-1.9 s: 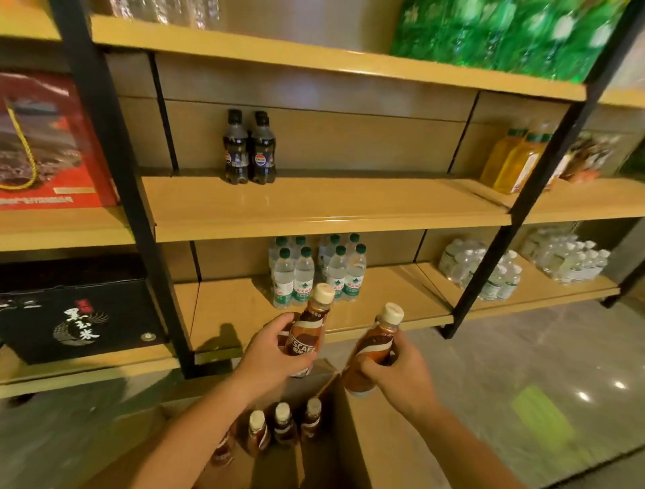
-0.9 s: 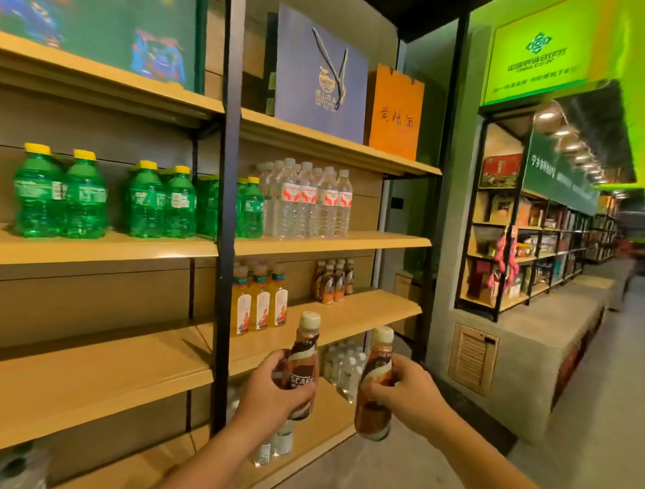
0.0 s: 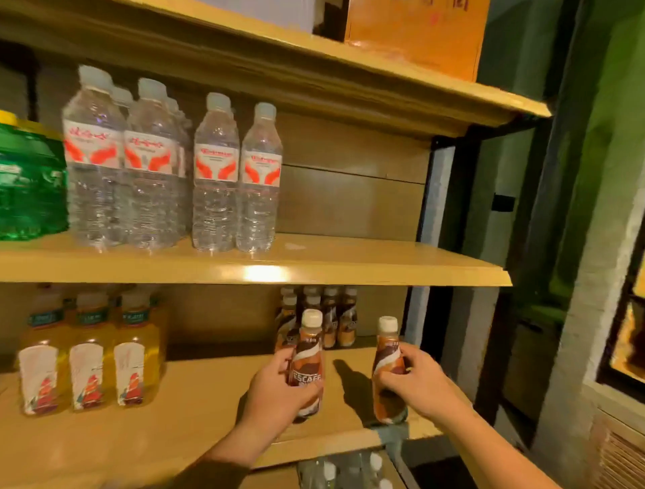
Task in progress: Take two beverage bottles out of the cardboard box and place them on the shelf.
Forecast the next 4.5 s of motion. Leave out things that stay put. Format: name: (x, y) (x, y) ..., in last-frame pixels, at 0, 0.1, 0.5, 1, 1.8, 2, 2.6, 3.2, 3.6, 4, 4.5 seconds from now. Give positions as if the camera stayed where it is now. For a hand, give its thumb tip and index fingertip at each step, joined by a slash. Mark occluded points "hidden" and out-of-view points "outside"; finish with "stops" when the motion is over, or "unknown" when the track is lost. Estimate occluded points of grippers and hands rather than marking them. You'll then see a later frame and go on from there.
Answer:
Nescafe coffee bottle: (306, 364) (318, 357) (328, 347) (332, 343) (333, 330) stops
Nescafe coffee bottle: (389, 370) (391, 358) (377, 340) (372, 338) (357, 327) stops
left hand: (325, 388)/(305, 357) (333, 376)/(313, 350) (341, 366)/(316, 343) (349, 364)/(325, 343) (340, 340)/(323, 345) (338, 343)/(326, 350) (338, 353)/(325, 353) (301, 369)/(268, 341) (289, 418)/(246, 377) outside/(202, 455) unknown
right hand: (378, 378)/(380, 364) (380, 366)/(381, 350) (366, 348)/(373, 338) (366, 360)/(374, 342) (352, 346)/(360, 355) (351, 346)/(360, 354) (350, 352)/(359, 354) (356, 355)/(367, 340) (375, 393)/(387, 358) outside/(394, 455) unknown

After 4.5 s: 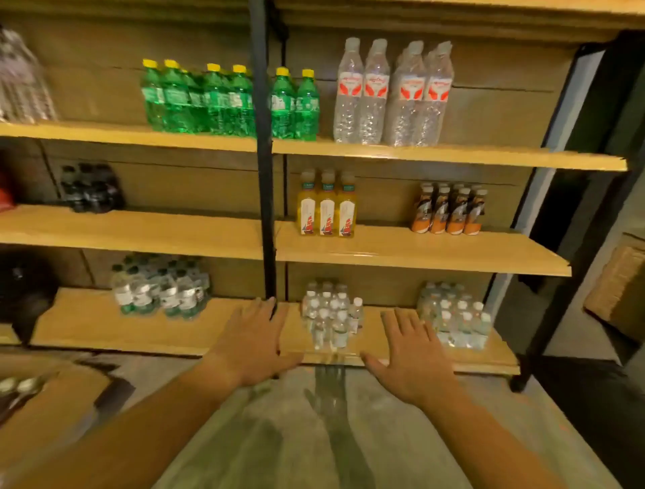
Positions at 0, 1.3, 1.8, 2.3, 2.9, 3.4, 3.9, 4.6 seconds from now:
Nescafe coffee bottle: hidden outside outside (16, 410) outside outside (29, 258) (254, 230)
Nescafe coffee bottle: hidden (42, 402) (42, 402) (54, 407) (38, 385) (5, 337) (48, 277) (288, 274)
left hand: (308, 350)/(288, 299) outside outside/(8, 399) (15, 425)/(25, 405) outside/(8, 389) outside (17, 279)/(31, 264) (248, 250)/(254, 233)
right hand: (361, 349)/(383, 307) outside (5, 413)/(47, 394) (31, 417)/(52, 406) (19, 395)/(39, 381) outside/(9, 328) (25, 289)/(50, 270) (274, 278)/(287, 267)

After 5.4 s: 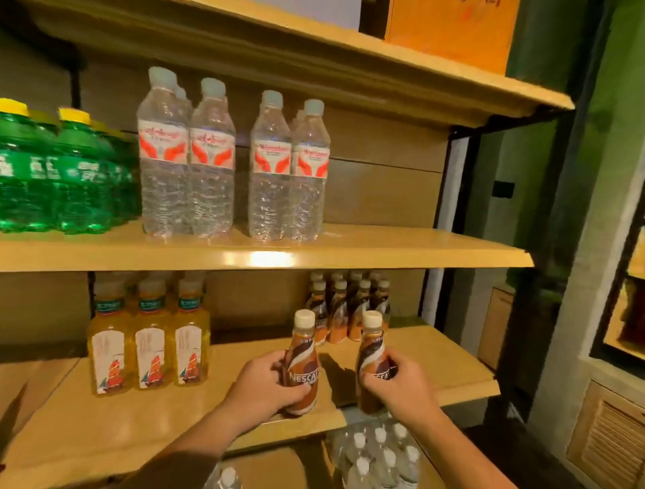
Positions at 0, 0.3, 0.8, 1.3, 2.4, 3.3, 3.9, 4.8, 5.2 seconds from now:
Nescafe coffee bottle: (300, 363) (320, 343) (324, 330) (322, 326) (321, 319) stops
Nescafe coffee bottle: (372, 362) (372, 339) (353, 325) (347, 324) stops
left hand: (311, 393)/(305, 361) (329, 366)/(322, 343) (340, 347)/(315, 330) (333, 352)/(315, 331) (337, 377)/(303, 320) outside unknown
right hand: (361, 380)/(363, 361) (363, 353)/(368, 331) (346, 338)/(355, 323) (344, 347)/(352, 324) (351, 354)/(363, 322) outside unknown

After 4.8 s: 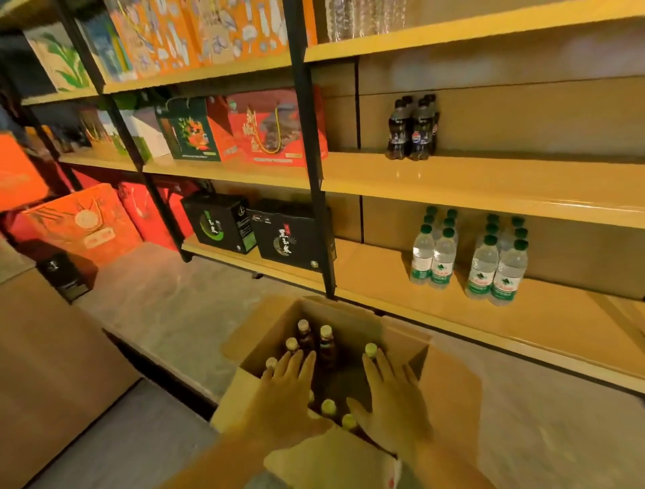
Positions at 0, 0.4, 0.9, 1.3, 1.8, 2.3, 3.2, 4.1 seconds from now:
Nescafe coffee bottle: (326, 346) (326, 346) (327, 342) (337, 353) (339, 347) (349, 279) outside hidden
Nescafe coffee bottle: (371, 354) (371, 354) (368, 360) (371, 364) (373, 350) (392, 288) hidden hidden
left hand: (336, 414)/(314, 347) (325, 381)/(319, 340) (335, 360)/(320, 329) (336, 362)/(333, 351) (340, 365)/(343, 347) (353, 305)/(361, 283) outside unknown
right hand: (346, 391)/(363, 349) (345, 374)/(370, 349) (351, 369)/(380, 360) (360, 376)/(378, 361) (362, 365)/(379, 348) (378, 307)/(396, 282) unknown

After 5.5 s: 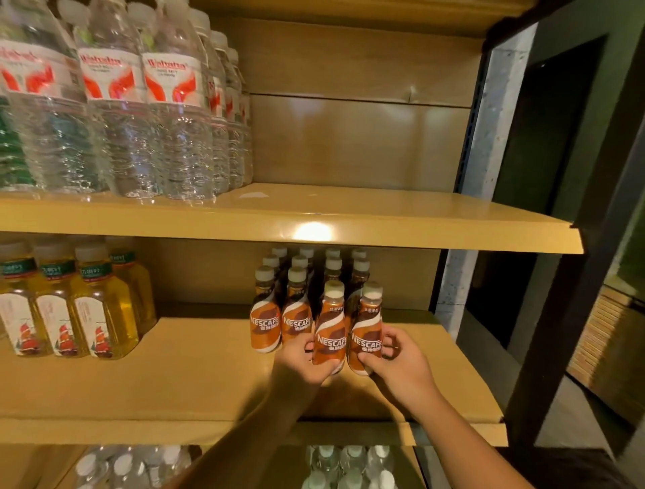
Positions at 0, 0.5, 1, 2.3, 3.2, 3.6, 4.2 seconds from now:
Nescafe coffee bottle: (331, 329) (333, 313) (332, 312) (336, 313) (336, 313) hidden hidden
Nescafe coffee bottle: (366, 329) (364, 314) (365, 313) (218, 392) hidden hidden hidden
left hand: (343, 361)/(321, 339) (337, 336)/(319, 319) (336, 335)/(321, 320) outside unknown
right hand: (360, 358)/(372, 331) (359, 342)/(368, 322) (357, 343)/(374, 317) outside unknown

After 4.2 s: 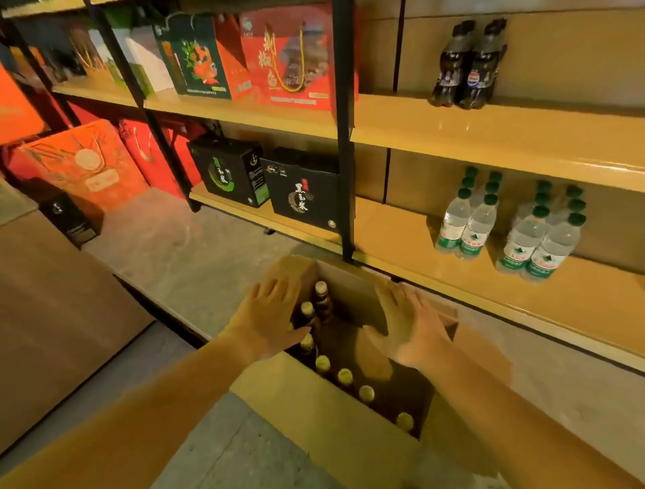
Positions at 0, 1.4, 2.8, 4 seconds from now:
Nescafe coffee bottle: (324, 366) (338, 348) hidden hidden
Nescafe coffee bottle: (367, 396) (382, 378) hidden hidden
left hand: (312, 322)/(300, 276) (334, 351)/(341, 345) unknown
right hand: (364, 324)/(377, 278) (361, 375)/(366, 364) unknown

